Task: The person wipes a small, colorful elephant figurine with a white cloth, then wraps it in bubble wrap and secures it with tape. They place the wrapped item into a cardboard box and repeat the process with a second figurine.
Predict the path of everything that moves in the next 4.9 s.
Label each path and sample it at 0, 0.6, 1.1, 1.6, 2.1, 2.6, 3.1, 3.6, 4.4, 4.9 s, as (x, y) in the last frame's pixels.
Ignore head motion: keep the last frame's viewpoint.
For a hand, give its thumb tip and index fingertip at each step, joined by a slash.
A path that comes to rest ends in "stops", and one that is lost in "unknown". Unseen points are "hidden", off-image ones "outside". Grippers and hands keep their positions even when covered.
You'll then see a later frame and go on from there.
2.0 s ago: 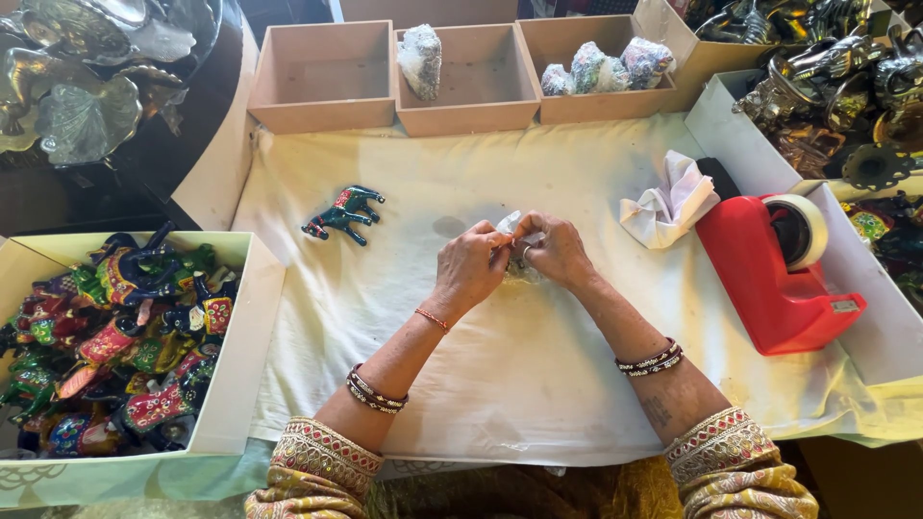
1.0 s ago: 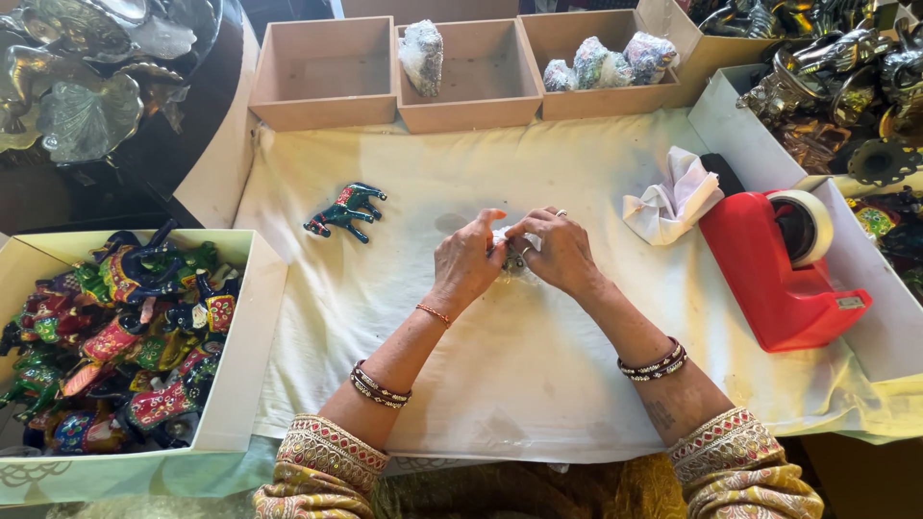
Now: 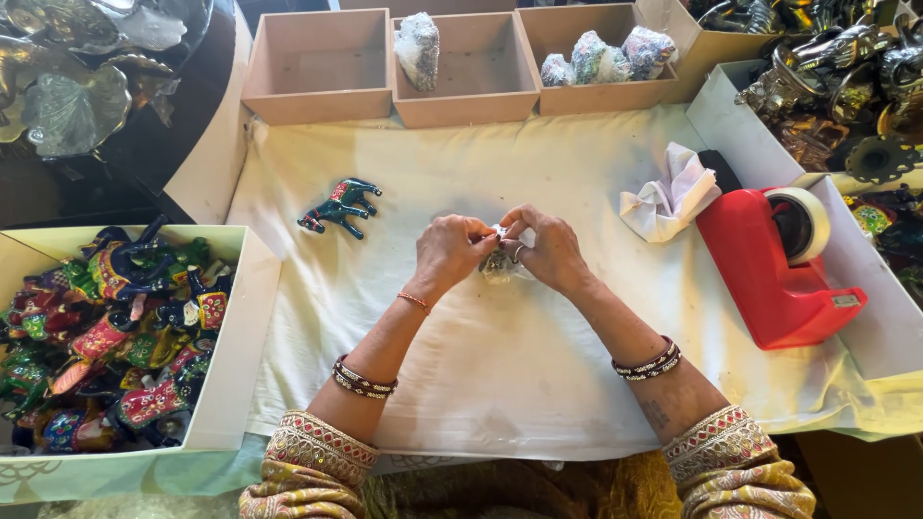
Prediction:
small bubble-wrapped elephant figurine: (499, 258) (494, 261) (492, 263) (498, 222) (489, 220) (486, 218) (487, 218) (489, 215) (490, 213) (488, 226)
left hand: (497, 237)/(493, 234) (491, 246)/(481, 237) (493, 257)/(493, 227) (488, 230)/(473, 198) (498, 235)/(481, 193) (492, 231)/(490, 199) (499, 229)/(496, 211) (478, 212)/(474, 196) (489, 217)/(489, 200) (485, 222)/(484, 209)
right hand: (508, 244)/(509, 222) (503, 250)/(500, 224) (497, 260)/(497, 222) (519, 219)/(521, 196) (505, 225)/(506, 220) (509, 235)/(496, 223) (500, 238)/(509, 228) (531, 200)/(528, 202) (503, 233)/(506, 236) (502, 242)/(505, 230)

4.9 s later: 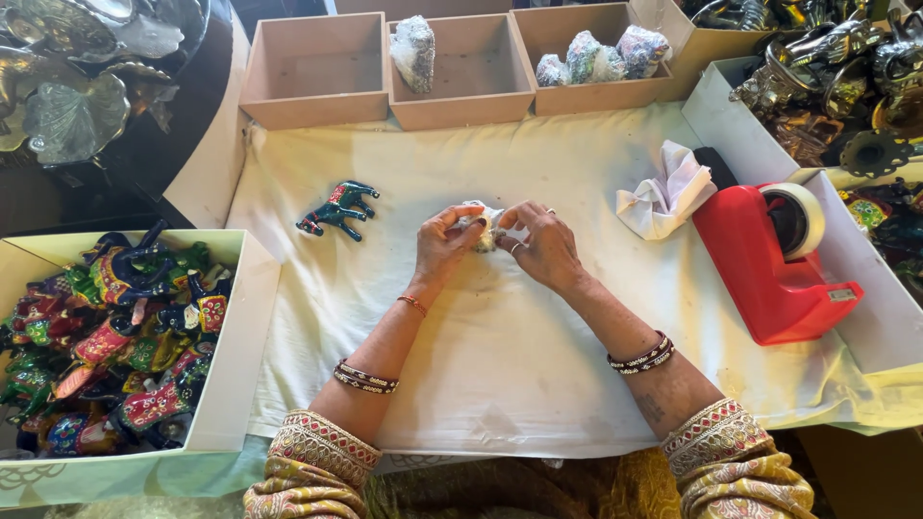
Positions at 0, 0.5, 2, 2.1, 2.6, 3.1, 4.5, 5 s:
small bubble-wrapped elephant figurine: (483, 226) (482, 231) (488, 226) (489, 225) (491, 231) (491, 229) (467, 207) (492, 219)
left hand: (480, 223)/(479, 210) (478, 225)/(482, 212) (492, 235)/(495, 214) (493, 237)/(497, 214) (500, 258)/(502, 220) (499, 253)/(502, 224) (456, 211)/(459, 198) (488, 240)/(496, 231)
right hand: (497, 242)/(500, 230) (498, 244)/(499, 234) (499, 244)/(513, 224) (497, 245)/(511, 229) (506, 246)/(511, 238) (514, 220)/(516, 218) (512, 219)/(513, 208) (516, 223)/(509, 206)

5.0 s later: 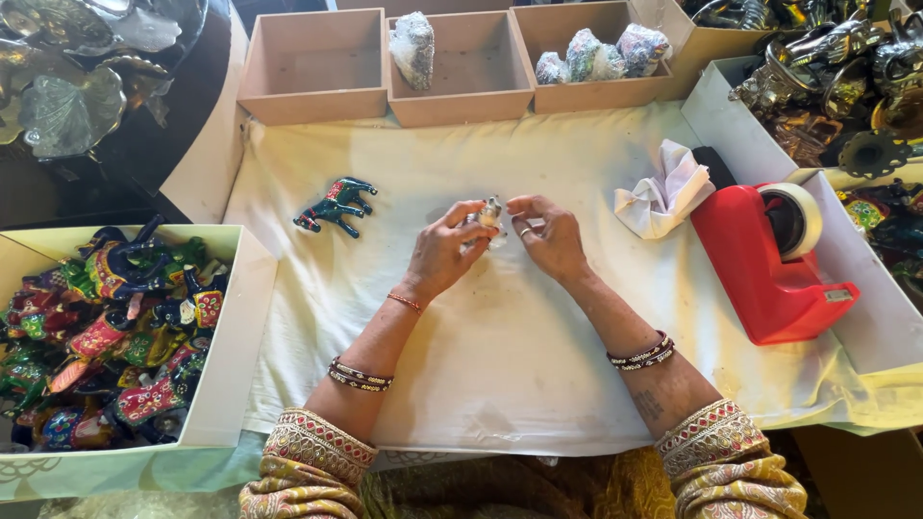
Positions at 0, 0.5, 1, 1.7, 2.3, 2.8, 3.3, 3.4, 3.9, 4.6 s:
small bubble-wrapped elephant figurine: (490, 219) (482, 216) (469, 225) stops
strip of clear tape: hidden hidden hidden hidden hidden hidden (816, 259) (821, 259) (825, 281) (832, 288)
left hand: (486, 240)/(493, 231) (482, 231)/(488, 223) (468, 230)/(469, 217) stops
right hand: (514, 224)/(507, 207) (512, 223)/(508, 213) (509, 226)/(507, 218) (519, 209)/(515, 200) (832, 252)/(838, 253) (813, 274)/(821, 274) (832, 272)/(831, 275) (840, 277)/(839, 278) (837, 298)/(846, 292) (838, 298)/(841, 302)

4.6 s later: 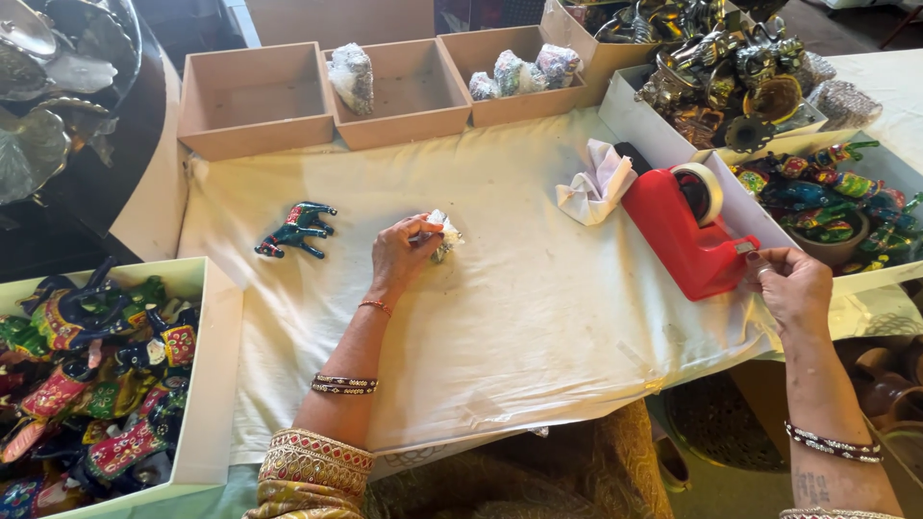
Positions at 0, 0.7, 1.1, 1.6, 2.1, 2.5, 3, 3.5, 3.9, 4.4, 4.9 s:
strip of clear tape: (743, 248) (698, 280) (466, 227) (441, 226) (437, 222) (438, 230) hidden hidden hidden hidden hidden
left hand: (438, 237)/(438, 227) (440, 232)/(436, 227) (439, 233)/(431, 231) (437, 231)/(431, 231) (438, 231)/(433, 230) (441, 234)/(436, 231) (441, 234)/(439, 228) (444, 229)/(442, 222) (442, 226)/(438, 209) (443, 222)/(445, 216) (428, 215)/(424, 196)
right hand: (749, 255)/(751, 258) (710, 270)/(708, 263) (475, 220)/(476, 225) (447, 223)/(449, 230) (447, 216)/(448, 222) (450, 224)/(451, 229) (452, 227)/(458, 233) (452, 230)/(463, 237) (445, 228)/(465, 242) (471, 207)/(471, 234) (473, 203)/(466, 231)

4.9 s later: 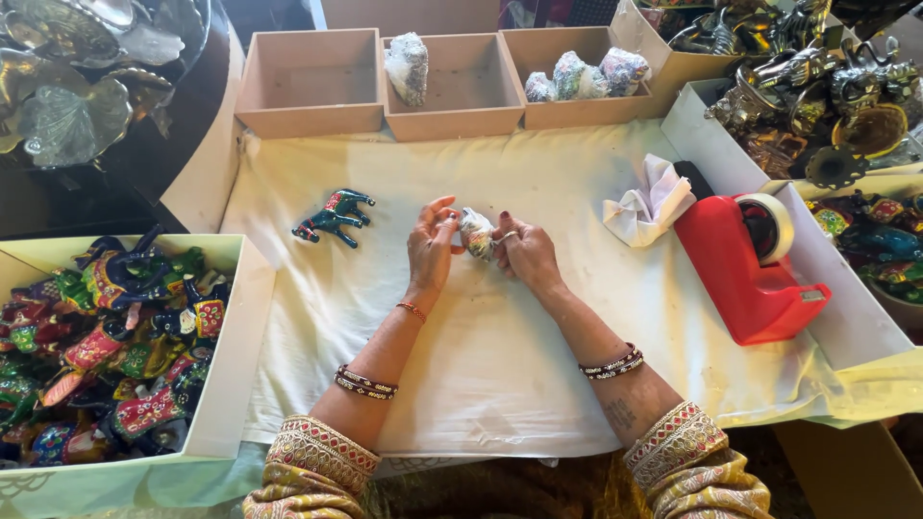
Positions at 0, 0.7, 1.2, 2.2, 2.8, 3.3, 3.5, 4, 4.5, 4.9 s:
small bubble-wrapped elephant figurine: (477, 234) (477, 224) (474, 227) (496, 209) (478, 224) (474, 227) (477, 227) (491, 217) (517, 147) (524, 51)
left hand: (456, 219)/(455, 200) (456, 222)/(439, 195) (462, 219)/(464, 210) (470, 234)/(465, 215) (481, 242)/(460, 221) (484, 253)/(466, 206) (485, 249)/(460, 204) (497, 234)/(474, 190) (497, 238)/(486, 201) (495, 235)/(492, 209)
right hand: (504, 212)/(494, 239) (483, 245)/(489, 220) (495, 227)/(488, 215) (512, 217)/(506, 202) (506, 227)/(496, 209) (488, 237)/(492, 215) (495, 238)/(496, 213) (510, 223)/(508, 222) (536, 151)/(538, 157) (532, 54)/(540, 54)

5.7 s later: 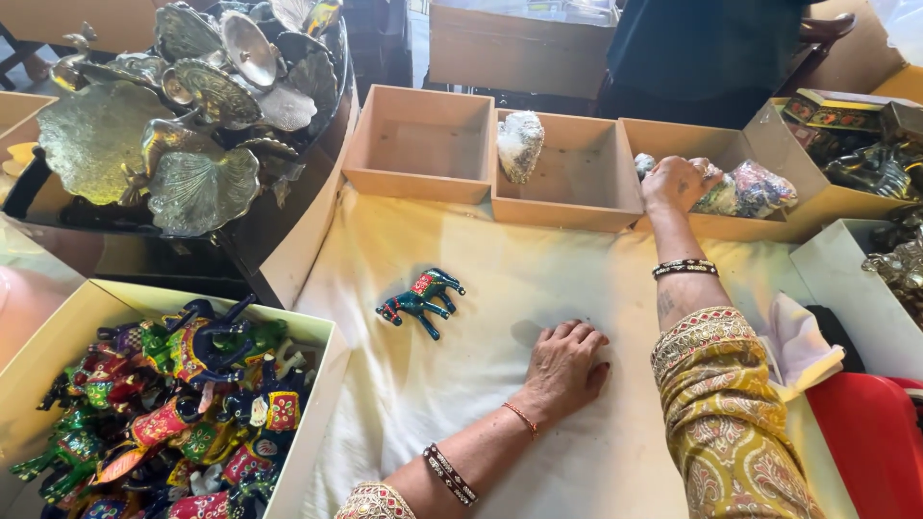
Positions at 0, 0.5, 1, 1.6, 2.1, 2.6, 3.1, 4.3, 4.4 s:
small bubble-wrapped elephant figurine: (645, 166) (650, 169) (696, 227) stops
white cloth: (802, 346) (802, 346) (813, 329) (808, 453) (703, 468) (689, 469) (680, 462) (691, 470) (691, 468)
left hand: (601, 368)/(601, 343) (605, 374)/(605, 351) (612, 368)/(610, 351) (619, 417)/(619, 402) (618, 406)/(619, 388) (619, 404)/(623, 387) (615, 434)/(602, 382) (211, 431)/(165, 413) (220, 417)/(167, 398)
right hand: (657, 174)/(656, 182) (652, 177)/(655, 179) (692, 287)/(713, 272) (736, 421)/(731, 407) (620, 414)/(625, 375) (634, 425)/(640, 388) (637, 417)/(628, 389) (641, 423)/(634, 394) (641, 424)/(635, 395)

